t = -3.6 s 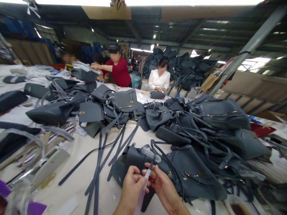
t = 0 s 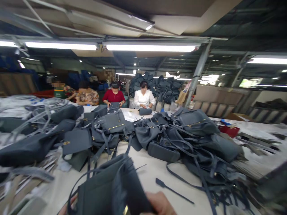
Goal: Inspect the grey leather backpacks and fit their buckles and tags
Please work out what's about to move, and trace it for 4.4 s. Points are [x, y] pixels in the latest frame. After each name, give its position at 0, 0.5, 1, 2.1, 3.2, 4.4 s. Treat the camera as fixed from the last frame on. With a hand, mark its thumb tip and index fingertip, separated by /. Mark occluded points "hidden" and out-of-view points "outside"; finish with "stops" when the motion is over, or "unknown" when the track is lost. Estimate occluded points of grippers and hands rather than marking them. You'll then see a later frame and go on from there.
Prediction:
grey leather backpack: [112, 191] [114, 197] [141, 204] [154, 205] outside outside

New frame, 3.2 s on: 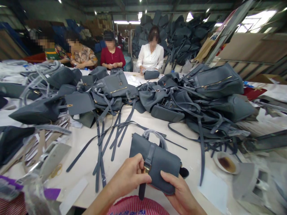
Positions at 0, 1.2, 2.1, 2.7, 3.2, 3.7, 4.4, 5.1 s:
grey leather backpack: [155, 164] [153, 162] [155, 161] [151, 163] [148, 162] [148, 165] [151, 169] [140, 161]
left hand: [148, 180]/[141, 172] [139, 170]/[143, 174] [145, 154]/[149, 159] [136, 148]/[140, 146] [142, 175]/[140, 180] [125, 163]/[127, 143] [125, 166]/[125, 169] unknown
right hand: [161, 171]/[156, 157] [161, 170]/[159, 159] [168, 153]/[159, 144] [156, 171]/[145, 168] [154, 175]/[145, 172] [156, 192]/[141, 174] [166, 191]/[162, 190] [156, 163]/[153, 166]

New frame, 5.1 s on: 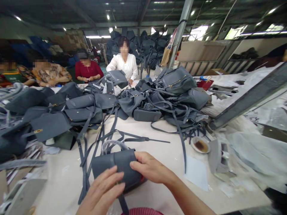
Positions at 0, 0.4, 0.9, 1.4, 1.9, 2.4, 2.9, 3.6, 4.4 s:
right hand: [132, 167]/[129, 170] [150, 173]/[144, 170] [150, 163]/[151, 167] [155, 157]/[151, 159] [152, 165]/[154, 172] [157, 167]/[153, 166] [154, 165]/[156, 172] [154, 172]/[156, 175] [154, 168]/[155, 175]

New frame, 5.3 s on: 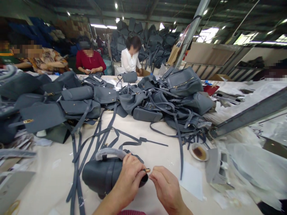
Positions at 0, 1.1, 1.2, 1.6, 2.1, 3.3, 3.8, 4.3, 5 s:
grey leather backpack: [113, 174] [119, 170] [118, 169] [118, 163] [116, 166] [114, 173] stops
grey leather tag with strap: [151, 142] [151, 142] [149, 141] [152, 137] [117, 162] [113, 171] [117, 169] [113, 172] [118, 171]
left hand: [143, 170]/[146, 176] [110, 158]/[110, 158] [109, 158]/[107, 162] [116, 145]/[110, 151] [103, 144]/[107, 142] [111, 178]/[109, 178] [112, 177]/[108, 180] [117, 178]/[114, 175] [113, 183]/[112, 176]
right hand: [152, 176]/[149, 181] [147, 145]/[144, 146] [147, 142]/[145, 141] [151, 138]/[150, 142] [112, 162]/[111, 172] [110, 175]/[115, 171] [114, 171]/[118, 167] [112, 178]/[117, 168] [116, 182]/[125, 172]

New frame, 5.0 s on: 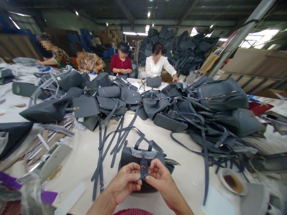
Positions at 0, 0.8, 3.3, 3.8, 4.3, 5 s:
grey leather tag with strap: [143, 168] [144, 167] hidden hidden [138, 165] [128, 178]
white tissue paper sheet: hidden hidden [216, 204] [230, 213] [148, 192] [142, 185]
left hand: [143, 177]/[139, 170] [139, 168]/[143, 174] unknown
right hand: [145, 177]/[153, 171] [141, 180]/[150, 177] [227, 197]/[226, 193] [233, 209]/[231, 204] [157, 204]/[152, 174] [146, 184]/[144, 171]

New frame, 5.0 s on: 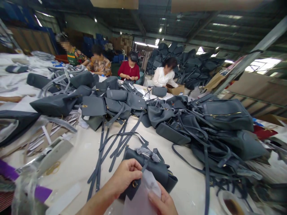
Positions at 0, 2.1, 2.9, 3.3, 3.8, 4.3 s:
grey leather tag with strap: [135, 183] [143, 191] hidden hidden hidden hidden
white tissue paper sheet: [144, 194] [143, 189] [142, 190] [145, 190] [146, 191] [151, 189]
left hand: [143, 176]/[141, 173] [142, 188]/[146, 182] [144, 179]/[143, 180] [145, 173]/[143, 176] [147, 182]/[146, 184] [151, 172]/[145, 176]
right hand: [150, 193]/[147, 180] [154, 192]/[148, 180] [148, 176]/[144, 185] [144, 188]/[144, 184] [147, 192]/[146, 187] [155, 199]/[156, 205]

